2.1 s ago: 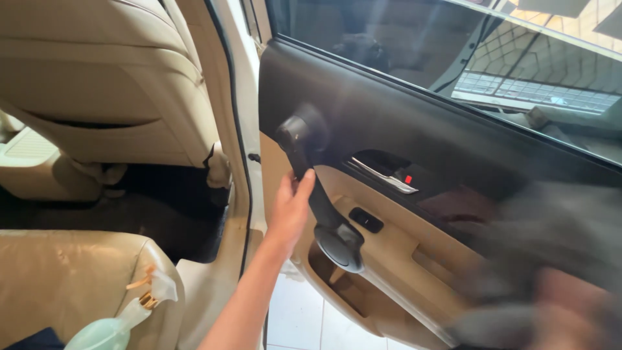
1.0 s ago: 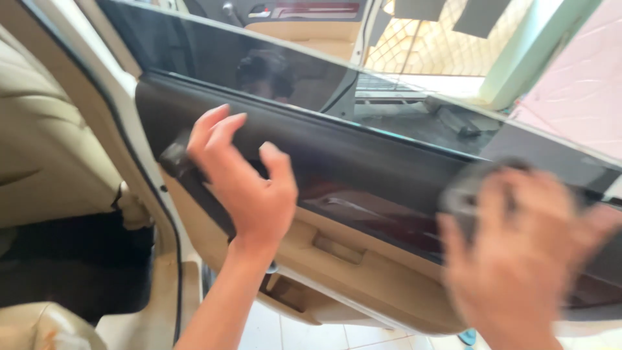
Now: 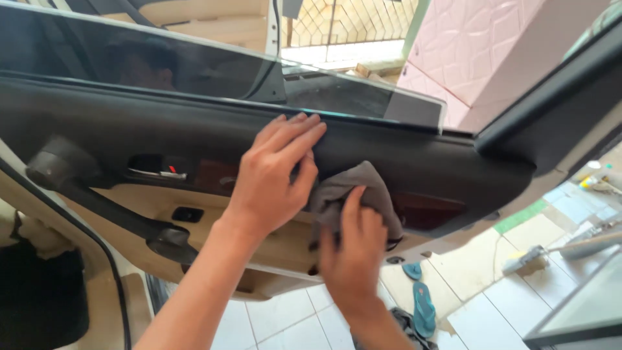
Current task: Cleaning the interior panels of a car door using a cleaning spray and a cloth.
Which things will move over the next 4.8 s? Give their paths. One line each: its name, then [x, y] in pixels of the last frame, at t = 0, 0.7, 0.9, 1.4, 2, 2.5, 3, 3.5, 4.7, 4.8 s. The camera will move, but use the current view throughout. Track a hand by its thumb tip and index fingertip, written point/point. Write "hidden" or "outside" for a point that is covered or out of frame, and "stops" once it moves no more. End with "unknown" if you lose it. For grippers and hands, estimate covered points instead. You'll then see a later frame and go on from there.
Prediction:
gray cleaning cloth: [355, 202] [231, 203] [289, 210] [311, 216] [303, 199] [227, 203] [422, 278] [331, 248] [368, 265] [386, 279]
left hand: [308, 154]/[322, 126] [179, 151]/[198, 117] [165, 156]/[177, 103] [155, 161]/[177, 105] [152, 164]/[172, 106] [162, 164]/[176, 107] [242, 209]/[251, 193] [266, 234]/[265, 237] [265, 230]/[268, 234] [266, 230]/[269, 233]
right hand: [320, 228]/[357, 191] [226, 209]/[237, 192] [282, 209]/[297, 202] [309, 216]/[323, 207] [305, 199]/[323, 194] [231, 206]/[240, 196] [400, 277]/[413, 264] [287, 264]/[286, 241] [372, 294]/[365, 259] [391, 297]/[392, 278]

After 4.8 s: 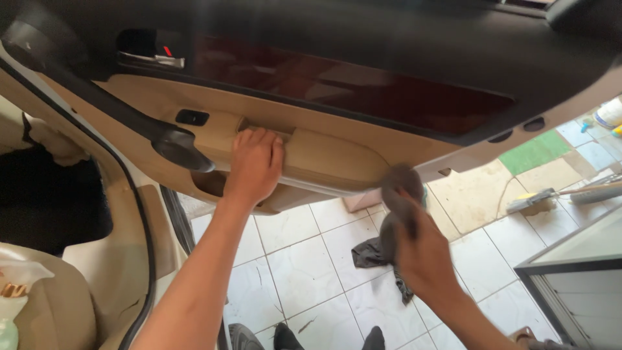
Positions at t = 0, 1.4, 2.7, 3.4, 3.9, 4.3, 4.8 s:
gray cleaning cloth: [400, 206] [69, 200] [28, 142] [72, 138] [112, 152] [158, 172] [144, 161]
beige and black car door: [287, 97] [138, 113] stops
left hand: [278, 140]/[280, 145] [19, 187]/[43, 169] [35, 149]/[34, 141] [71, 126]/[81, 122] [110, 150]/[116, 147] [146, 170]/[155, 167] [133, 161]/[143, 157]
right hand: [403, 223]/[407, 205] [63, 162]/[60, 158] [154, 197]/[150, 196] [117, 151]/[119, 155] [107, 150]/[104, 152] [157, 170]/[155, 174] [172, 175]/[166, 176]

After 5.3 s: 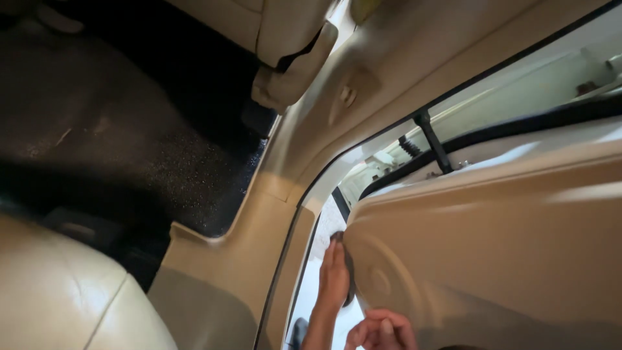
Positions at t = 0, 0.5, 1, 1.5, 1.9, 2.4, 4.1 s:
gray cleaning cloth: [344, 262] [336, 236] [344, 205] [366, 218] [348, 220] [333, 229] [352, 224]
beige and black car door: [505, 258] [505, 258] [505, 258] [505, 258] [505, 258] [602, 312] outside
left hand: [337, 244]/[337, 237] [332, 227]/[334, 222] [337, 209]/[342, 207] [367, 216]/[370, 218] [350, 224]/[349, 211] [333, 215]/[333, 204] [352, 214]/[354, 200]
right hand: [386, 324]/[373, 311] [416, 311]/[402, 295] [421, 309]/[403, 294] [412, 316]/[396, 298] [359, 275]/[372, 237] [414, 326]/[413, 317] unknown

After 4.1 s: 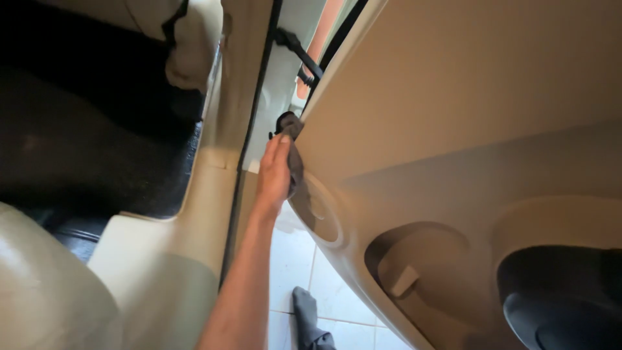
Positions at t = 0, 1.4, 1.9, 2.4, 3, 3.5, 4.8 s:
gray cleaning cloth: [292, 151] [287, 128] [287, 198] [272, 130] [294, 197] [294, 196] [289, 133]
left hand: [283, 139]/[289, 131] [278, 135]/[286, 131] [271, 170]/[280, 166] [269, 138]/[275, 128] [272, 167]/[282, 165] [276, 169]/[282, 163] [294, 131]/[296, 114]

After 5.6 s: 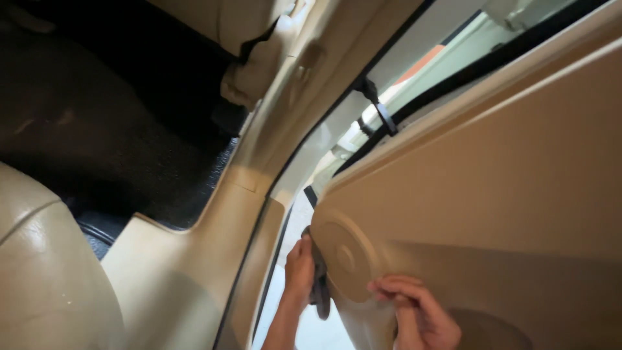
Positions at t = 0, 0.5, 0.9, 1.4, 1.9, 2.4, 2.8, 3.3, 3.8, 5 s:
gray cleaning cloth: [318, 272] [275, 271] [284, 202] [267, 255] [260, 239] [250, 250] [251, 258] [246, 292] [241, 257] [254, 173]
left hand: [303, 232]/[312, 231] [254, 236]/[274, 242] [224, 231]/[221, 228] [223, 233]/[221, 223] [224, 279]/[222, 239] [220, 283]/[222, 247] [219, 283]/[221, 248] [217, 283]/[228, 252] [206, 273]/[221, 245] [182, 250]/[176, 233]
right hand: [398, 291]/[386, 285] [289, 249]/[300, 235] [288, 227]/[288, 201] [258, 286]/[261, 270] [248, 270]/[256, 264] [242, 286]/[249, 270] [238, 294]/[248, 272] [246, 317]/[250, 279] [234, 281]/[250, 247] [239, 189]/[246, 156]

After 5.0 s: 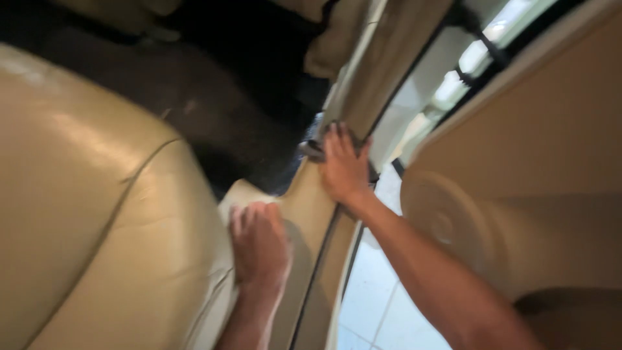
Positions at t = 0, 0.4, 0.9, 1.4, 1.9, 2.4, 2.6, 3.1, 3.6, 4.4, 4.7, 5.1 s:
gray cleaning cloth: [335, 151] [288, 215] [265, 206] [265, 207] [260, 214] [290, 212] [289, 255] [310, 183] [325, 234] outside outside outside
left hand: [275, 222]/[270, 206] [276, 244]/[275, 237] [276, 279]/[269, 256] [283, 276]/[272, 274] [292, 310]/[281, 309] [261, 294]/[255, 278] [258, 260]/[250, 232] [260, 244]/[242, 216] [256, 272]/[253, 239] [257, 293]/[259, 256] [296, 275]/[301, 270] [432, 324]/[414, 295]
right hand: [322, 167]/[328, 134] [264, 241]/[263, 204] [255, 207]/[257, 182] [260, 219]/[253, 189] [246, 207]/[254, 179] [273, 203]/[285, 175] [278, 256]/[277, 218] [301, 179]/[304, 151] [328, 250]/[324, 221] [308, 349]/[308, 329] [390, 334]/[351, 336] [468, 337]/[428, 321]

